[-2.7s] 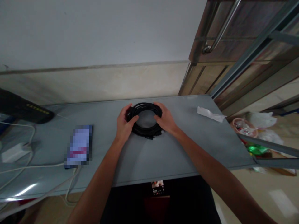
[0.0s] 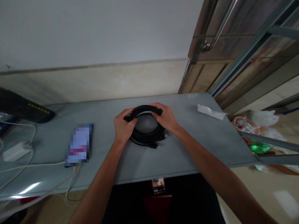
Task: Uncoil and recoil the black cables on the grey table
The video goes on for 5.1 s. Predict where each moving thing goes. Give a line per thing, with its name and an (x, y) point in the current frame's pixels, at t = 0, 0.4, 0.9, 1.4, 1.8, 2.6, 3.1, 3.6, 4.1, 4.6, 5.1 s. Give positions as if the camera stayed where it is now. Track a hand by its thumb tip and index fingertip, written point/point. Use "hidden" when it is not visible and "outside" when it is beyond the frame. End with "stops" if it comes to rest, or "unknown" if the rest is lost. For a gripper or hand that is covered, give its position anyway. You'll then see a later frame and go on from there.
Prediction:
bundle of coiled black cables: (146, 126) (146, 125) (145, 125) (145, 125) (145, 125) (145, 125) (145, 125) (145, 125) (145, 125) (153, 119) (176, 111)
left hand: (135, 119)/(138, 109) (139, 114)/(138, 109) (107, 104)/(114, 107) (102, 107)/(108, 109) (103, 107)/(108, 109) (105, 107)/(109, 109) (106, 107)/(110, 109) (106, 107)/(110, 109) (106, 106)/(110, 109) (106, 107)/(109, 110) (109, 107)/(112, 109)
right hand: (153, 113)/(147, 107) (151, 111)/(148, 107) (178, 90)/(168, 98) (188, 90)/(175, 101) (186, 90)/(175, 102) (183, 89)/(175, 102) (183, 89)/(174, 102) (183, 89)/(175, 102) (134, 153)/(141, 132) (145, 139)/(148, 132) (172, 129)/(175, 123)

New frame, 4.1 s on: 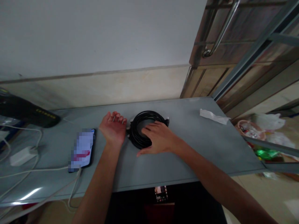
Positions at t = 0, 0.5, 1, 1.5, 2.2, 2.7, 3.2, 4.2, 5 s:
bundle of coiled black cables: (148, 128) (156, 124) (179, 116) (180, 116) (179, 116) (181, 119) stops
black cable: hidden hidden hidden hidden hidden (186, 112) (223, 75) (135, 118) (205, 85)
left hand: (111, 112)/(114, 115) (111, 112)/(113, 115) (113, 112)/(116, 114) (119, 111)/(121, 116) (120, 113)/(125, 117) (116, 113)/(122, 116) (116, 112)/(124, 124) (131, 118)/(133, 119) (117, 116)/(117, 111)
right hand: (137, 158)/(144, 137) (148, 144)/(151, 136) (175, 134)/(178, 127) (179, 129)/(180, 127) (181, 129)/(181, 128) (189, 122)/(188, 123) (269, 73)/(231, 82) (136, 125)/(135, 123) unknown

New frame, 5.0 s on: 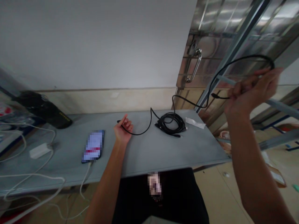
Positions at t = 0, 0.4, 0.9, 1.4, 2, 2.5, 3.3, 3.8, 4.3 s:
black cable: (180, 100) (177, 100) (134, 125) (137, 123) (144, 125) (139, 121) (143, 123) (145, 124) (143, 129)
left hand: (126, 118)/(126, 115) (123, 119)/(123, 116) (124, 119)/(125, 116) (128, 116)/(128, 115) (136, 120)/(136, 115) (129, 118)/(130, 113) (133, 119)/(133, 118) (137, 118)/(137, 118) (139, 121)/(136, 120)
right hand: (280, 73)/(257, 77) (292, 67)/(269, 71) (140, 125)/(138, 124) (135, 137)/(136, 135) (136, 139)/(138, 135) (146, 129)/(143, 128) (149, 126)/(149, 116) (151, 119)/(155, 114) (147, 124)/(149, 120)

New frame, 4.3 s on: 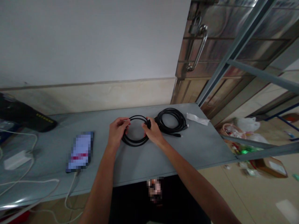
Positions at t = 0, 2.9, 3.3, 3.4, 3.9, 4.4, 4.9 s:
black cable: hidden (181, 118) (185, 113) (193, 109) (246, 88) (237, 134) (179, 134)
right hand: (141, 123)/(144, 118) (176, 129)/(174, 131) (189, 117)/(185, 123) (200, 109)/(194, 117) outside/(277, 111) (268, 161)/(245, 173) (167, 148)/(167, 147)

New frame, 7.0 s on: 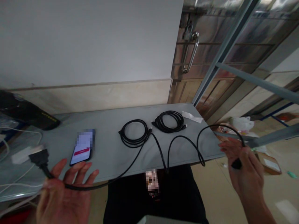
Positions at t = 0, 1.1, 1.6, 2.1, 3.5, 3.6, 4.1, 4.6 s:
black cable: (161, 154) (147, 149) (142, 140) (134, 131) (129, 129) stops
black cable: hidden hidden hidden hidden hidden hidden (174, 120) (187, 114)
right hand: (241, 147)/(230, 145) (134, 189)/(140, 174) (149, 159)/(147, 159) (147, 139)/(141, 137) (166, 134)/(167, 131) (165, 134)/(167, 132) (171, 129)/(173, 128) (191, 113)/(195, 118)

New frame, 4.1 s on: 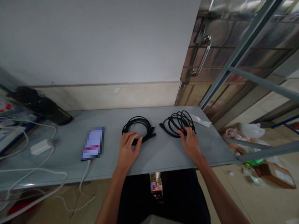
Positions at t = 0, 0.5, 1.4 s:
black cable: (182, 123) (199, 117) (210, 119)
right hand: (179, 131)/(181, 131) (203, 117)/(207, 122) (224, 115)/(218, 117)

